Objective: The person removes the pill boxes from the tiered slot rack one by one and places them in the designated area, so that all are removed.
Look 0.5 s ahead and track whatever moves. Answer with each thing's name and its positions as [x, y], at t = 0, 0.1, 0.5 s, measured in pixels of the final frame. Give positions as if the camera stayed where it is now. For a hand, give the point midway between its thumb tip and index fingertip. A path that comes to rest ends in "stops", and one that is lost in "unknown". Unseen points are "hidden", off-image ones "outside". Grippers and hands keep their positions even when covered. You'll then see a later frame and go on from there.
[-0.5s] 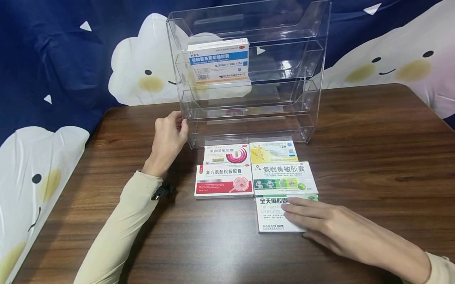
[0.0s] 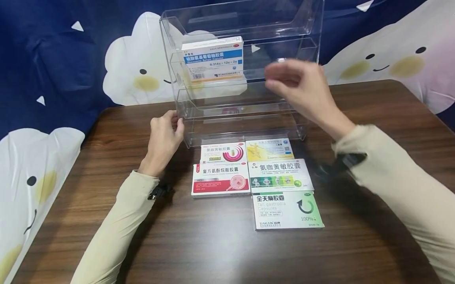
right hand: [271, 81] [265, 62] [250, 48]

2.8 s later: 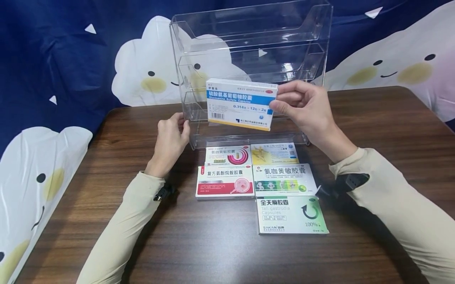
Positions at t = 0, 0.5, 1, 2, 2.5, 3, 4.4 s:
white and blue pill box with orange stripe: [241, 105] [237, 140] [233, 173] [233, 187] [228, 201] [226, 216] [226, 218]
right hand: [276, 101] [271, 132] [266, 160] [266, 177] [261, 192] [257, 200] [246, 228]

